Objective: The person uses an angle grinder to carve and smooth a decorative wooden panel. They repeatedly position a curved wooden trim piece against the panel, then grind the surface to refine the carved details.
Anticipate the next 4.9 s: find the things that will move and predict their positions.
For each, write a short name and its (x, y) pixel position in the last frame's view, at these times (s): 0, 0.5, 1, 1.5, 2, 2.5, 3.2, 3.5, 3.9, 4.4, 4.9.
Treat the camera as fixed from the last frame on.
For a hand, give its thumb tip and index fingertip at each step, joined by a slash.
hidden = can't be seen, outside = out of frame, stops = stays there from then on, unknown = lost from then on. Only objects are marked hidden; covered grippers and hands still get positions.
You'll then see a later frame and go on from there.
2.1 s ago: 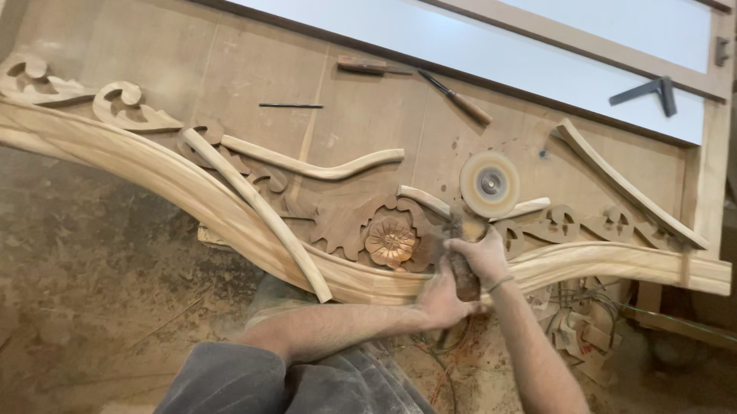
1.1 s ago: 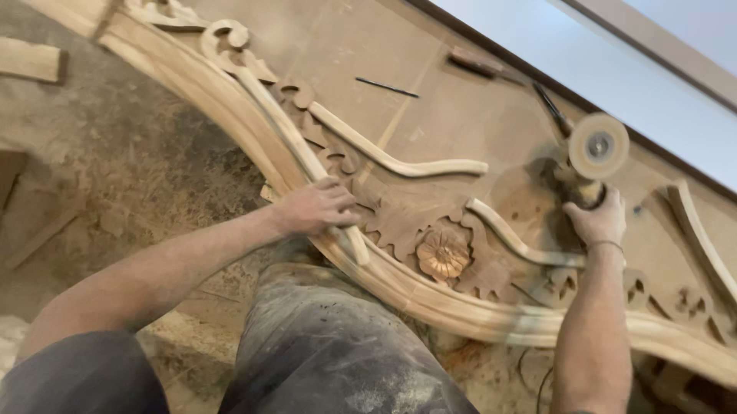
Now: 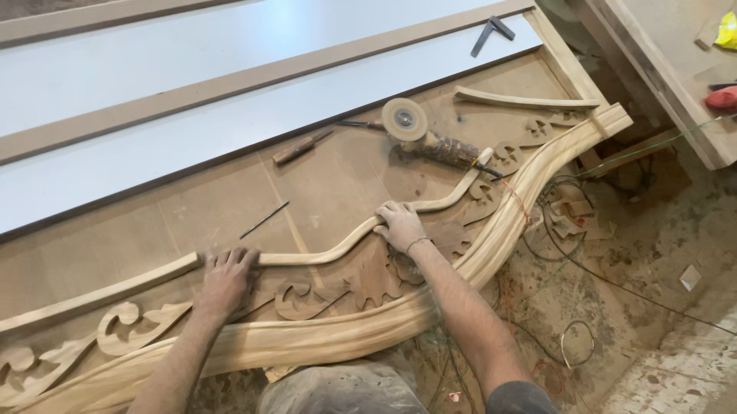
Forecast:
long arched wooden trim strip: (92, 299) (92, 299) (92, 299) (92, 299) (92, 299) (92, 299) (52, 308) (67, 305) (93, 301) (97, 300) (99, 302)
S-shaped wooden trim strip: (317, 259) (320, 261) (311, 272) (309, 278) (308, 277) (316, 272) (333, 269) (335, 270) (335, 271) (337, 271) (344, 270)
S-shaped wooden trim strip: (443, 204) (461, 200) (447, 206) (441, 208) stops
left hand: (255, 271)/(259, 248) (334, 261)/(334, 239) (374, 233)/(369, 223) (378, 240)/(373, 226) (382, 237)/(371, 224) (381, 237)/(369, 220) (182, 275)/(179, 263) (195, 279)/(190, 269) (220, 279)/(220, 266) (244, 285)/(239, 270) (245, 282)/(242, 269)
right hand: (369, 228)/(371, 212) (382, 224)/(380, 220) (390, 231)/(380, 219) (387, 236)/(379, 224) (388, 232)/(382, 222) (390, 224)/(379, 216) (403, 224)/(395, 218) (402, 225)/(396, 220) (402, 227)/(398, 224) stops

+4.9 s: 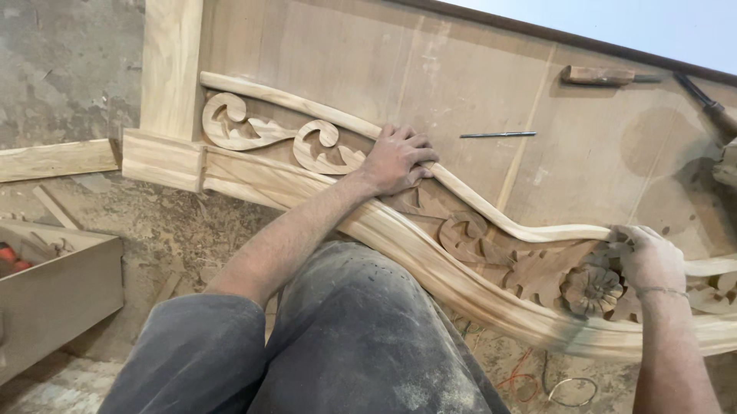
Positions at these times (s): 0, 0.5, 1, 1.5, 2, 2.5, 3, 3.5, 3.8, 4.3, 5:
S-shaped wooden trim strip: (518, 232) (525, 226) (531, 226) (533, 231) (529, 235) (522, 241) (517, 230) (513, 228) (511, 227) (509, 225) (511, 231)
left hand: (432, 177)/(437, 161) (434, 172)/(442, 157) (443, 173)/(447, 155) (389, 146)/(378, 123) (386, 147)/(368, 126) (344, 134)/(332, 113) (307, 120)/(307, 101) (308, 125)/(306, 105) (307, 127)/(304, 107) (308, 130)/(305, 107) (339, 139)/(323, 102)
right hand: (617, 242)/(614, 227) (611, 234)/(613, 216) (610, 233)/(616, 215) (623, 238)/(619, 223) (624, 236)/(618, 222) (618, 251)/(615, 229) (435, 181)/(439, 160) (434, 181)/(440, 163) (433, 183)/(438, 164) (433, 182)/(438, 165) (436, 177)/(444, 159)

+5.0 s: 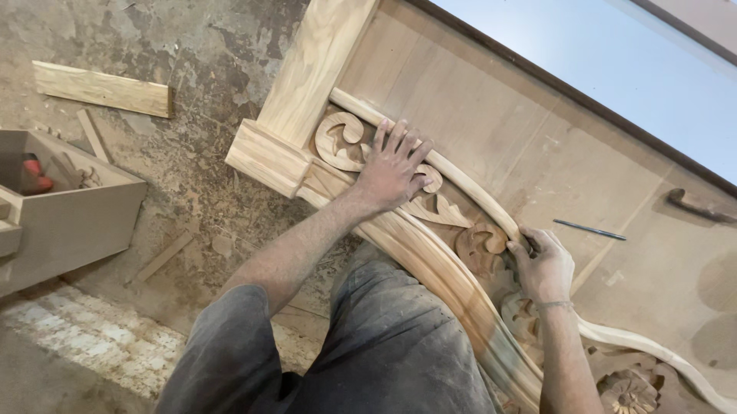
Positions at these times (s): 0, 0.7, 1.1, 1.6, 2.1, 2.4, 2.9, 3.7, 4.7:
angle grinder: outside outside outside outside outside outside outside (565, 309) (543, 158)
long arched wooden trim strip: (433, 158) (432, 157) (454, 126) (486, 77) stops
S-shaped wooden trim strip: (579, 325) (590, 328) (606, 315) (609, 296) (614, 277) stops
left hand: (432, 179)/(427, 140) (422, 157)/(426, 141) unknown
right hand: (511, 243)/(523, 228) (510, 242)/(522, 229) (547, 217)/(575, 203) (578, 276)/(603, 265) outside outside (701, 376)/(695, 352) (583, 298)/(582, 238) (527, 177)/(502, 136)

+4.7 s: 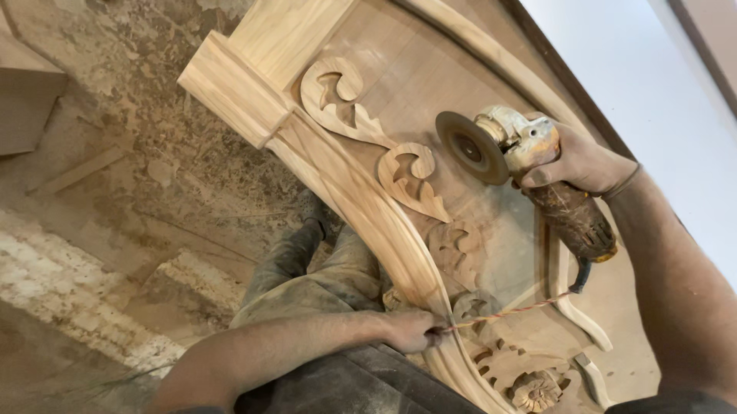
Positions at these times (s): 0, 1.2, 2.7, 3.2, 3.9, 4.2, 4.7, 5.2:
angle grinder: (544, 170) (518, 144) (484, 206) (482, 220) (470, 222) (471, 219) (517, 192) (496, 201)
left hand: (440, 345)/(449, 341) (465, 324)/(464, 318) (433, 341)/(434, 340) (428, 340)/(430, 338) (432, 339)/(433, 338) (433, 338)/(435, 337) (459, 355)/(461, 355) (444, 357)/(446, 357)
right hand: (521, 185)/(505, 134) (497, 174)/(468, 111) (485, 197)/(483, 157) (484, 205)/(481, 170) (477, 204)/(476, 175) (479, 201)/(477, 174) (496, 195)/(489, 137) (478, 205)/(486, 152)

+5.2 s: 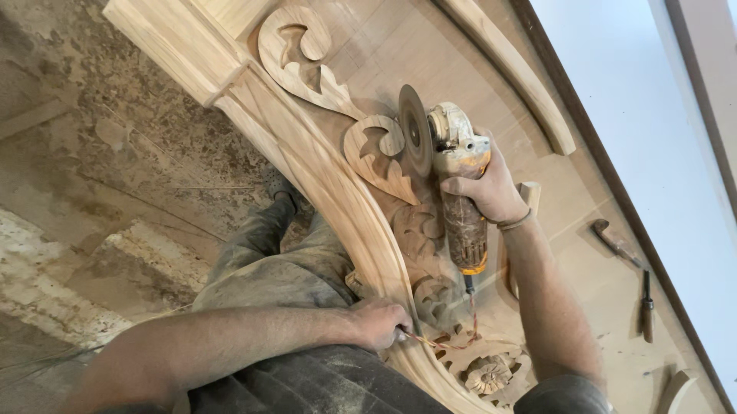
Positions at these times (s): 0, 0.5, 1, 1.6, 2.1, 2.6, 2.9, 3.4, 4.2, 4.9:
angle grinder: (461, 178) (462, 181) (482, 147) (477, 148) (476, 164) (469, 171) (484, 152) (479, 139) (479, 151) (470, 167)
left hand: (402, 338)/(404, 338) (403, 335)/(403, 333) (423, 329)/(425, 324) (419, 325)/(424, 316) (402, 326)/(407, 324) (395, 330)/(398, 329) (398, 321)/(402, 318) (411, 316)/(414, 307) (411, 317)/(413, 310) (400, 324)/(403, 320)
right hand: (445, 185)/(458, 131) (447, 186)/(457, 134) (463, 157)/(446, 95) (460, 158)/(447, 96) (453, 167)/(455, 106) (449, 169)/(447, 120) (456, 154)/(446, 104) (457, 151)/(439, 97) (459, 158)/(445, 101) (450, 171)/(454, 114)

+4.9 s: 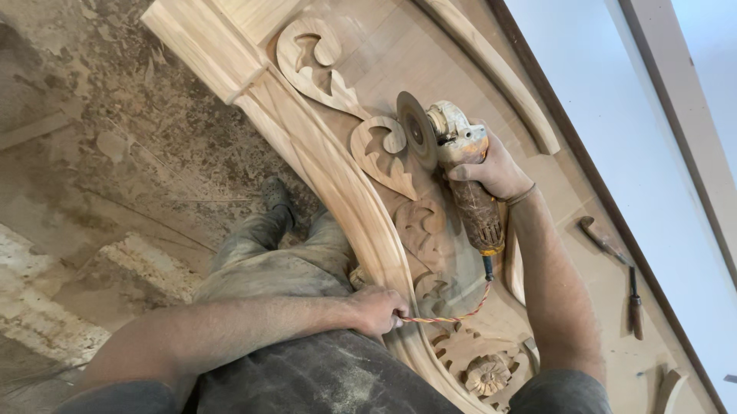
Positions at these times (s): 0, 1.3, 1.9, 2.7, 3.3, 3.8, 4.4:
angle grinder: (465, 170) (447, 180) (506, 269) (506, 242) (500, 235) (495, 245) (486, 251)
left hand: (399, 326)/(402, 323) (392, 323)/(393, 319) (390, 371)/(395, 369) (450, 375)/(451, 372) (454, 376)/(454, 372) (447, 379)/(450, 375) (447, 382)/(448, 376)
right hand: (447, 173)/(450, 123) (434, 172)/(434, 151) (495, 261)/(499, 235) (492, 241)/(491, 201) (485, 235)/(480, 199) (482, 243)/(478, 221) (482, 248)/(480, 227)

